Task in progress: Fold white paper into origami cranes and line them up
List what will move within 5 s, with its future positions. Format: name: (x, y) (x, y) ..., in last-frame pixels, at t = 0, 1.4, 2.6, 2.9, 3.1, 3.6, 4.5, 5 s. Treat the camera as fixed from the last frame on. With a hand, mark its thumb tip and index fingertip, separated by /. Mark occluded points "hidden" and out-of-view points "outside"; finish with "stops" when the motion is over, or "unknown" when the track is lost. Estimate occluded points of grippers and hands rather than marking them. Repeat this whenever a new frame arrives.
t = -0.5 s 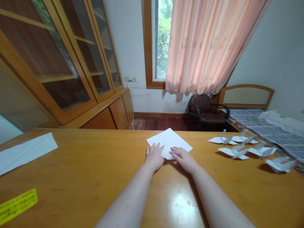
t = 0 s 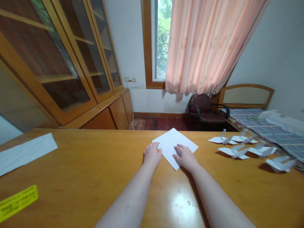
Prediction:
left hand: (159, 150)/(160, 144) (156, 146)/(156, 145) (168, 157)/(172, 148) (166, 160)/(173, 149) (166, 161)/(173, 151) (174, 163)/(175, 154) (172, 163)/(174, 151) (170, 159)/(169, 148)
right hand: (174, 155)/(174, 148) (173, 155)/(171, 155) (175, 149)/(171, 150) (181, 145)/(172, 148) (182, 144)/(173, 149) (180, 143)/(177, 149) (176, 148)/(174, 145) (173, 150)/(170, 146)

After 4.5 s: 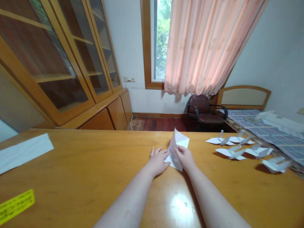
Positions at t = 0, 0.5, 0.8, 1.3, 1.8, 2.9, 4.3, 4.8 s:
left hand: (170, 164)/(172, 152) (168, 160)/(168, 148) (168, 159)/(164, 147) (169, 157)/(164, 147) (165, 156)/(163, 146) (162, 155)/(163, 147) (164, 156)/(165, 149) (168, 160)/(167, 156)
right hand: (175, 149)/(172, 146) (171, 151)/(169, 147) (170, 153)/(167, 150) (171, 155)/(166, 153) stops

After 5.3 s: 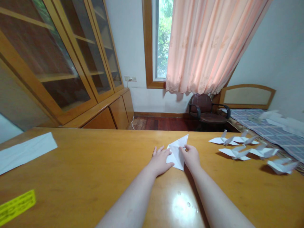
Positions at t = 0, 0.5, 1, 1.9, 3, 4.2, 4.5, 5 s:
white origami paper being folded: (177, 153) (176, 153) (175, 153) (172, 149) (171, 151) (170, 152) (170, 152) (169, 158)
left hand: (174, 165)/(172, 153) (173, 164)/(172, 153) (173, 163)/(169, 146) (164, 154)/(165, 144) (163, 158)/(168, 147) (168, 156)/(169, 149) (161, 153)/(164, 146) (166, 155)/(171, 149)
right hand: (181, 147)/(181, 148) (180, 146)/(180, 148) (175, 150)/(176, 151) (172, 156)/(169, 155) (173, 157)/(167, 151) (175, 153)/(172, 149) (173, 155)/(173, 148) (170, 162)/(169, 152)

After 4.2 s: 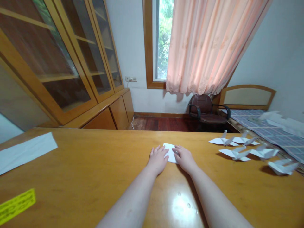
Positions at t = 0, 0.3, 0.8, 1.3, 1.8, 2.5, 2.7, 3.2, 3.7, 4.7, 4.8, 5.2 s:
left hand: (169, 157)/(169, 150) (161, 153)/(164, 146) (167, 155)/(171, 150) (168, 158)/(167, 147) unknown
right hand: (175, 154)/(172, 149) (174, 155)/(173, 148) (170, 163)/(169, 153) (169, 161)/(169, 150) (172, 156)/(170, 151) (170, 158)/(170, 152) (171, 158)/(170, 151) (171, 159)/(170, 151) (172, 158)/(170, 151) (171, 155)/(169, 152) (170, 157)/(169, 152) (170, 158)/(169, 151)

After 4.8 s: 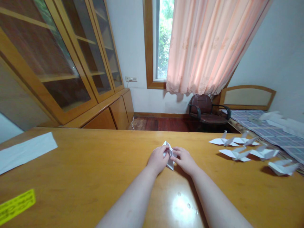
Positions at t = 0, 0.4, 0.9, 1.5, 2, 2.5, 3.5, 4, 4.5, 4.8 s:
white origami paper being folded: (169, 156) (169, 156) (167, 156) (168, 158) (170, 156) (168, 156) (170, 150) stops
left hand: (168, 154)/(171, 150) (165, 154)/(167, 145) (161, 152)/(162, 144) (164, 147)/(164, 145) (168, 157)/(167, 147) (168, 158)/(167, 148) (163, 154)/(164, 148) (160, 152)/(163, 147) (164, 152)/(164, 145) (166, 155)/(166, 151)
right hand: (170, 158)/(169, 152) (170, 158)/(169, 151) (171, 160)/(169, 154) (172, 158)/(168, 154) (173, 156)/(170, 153) (170, 159)/(167, 154) (169, 164)/(170, 149) (171, 160)/(169, 152) (172, 158)/(169, 156) (174, 158)/(169, 149)

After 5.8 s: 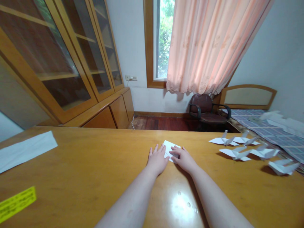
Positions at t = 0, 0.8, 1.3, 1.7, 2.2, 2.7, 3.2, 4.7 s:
left hand: (169, 157)/(166, 146) (170, 158)/(167, 146) (170, 158)/(166, 146) (167, 154)/(168, 151) (167, 152)/(167, 155) (166, 154)/(168, 149) stops
right hand: (172, 158)/(169, 153) (172, 158)/(170, 152) (171, 159)/(170, 151) (172, 158)/(170, 151) (173, 157)/(170, 151) (172, 157)/(170, 151) (175, 153)/(176, 147) (176, 151)/(172, 149)

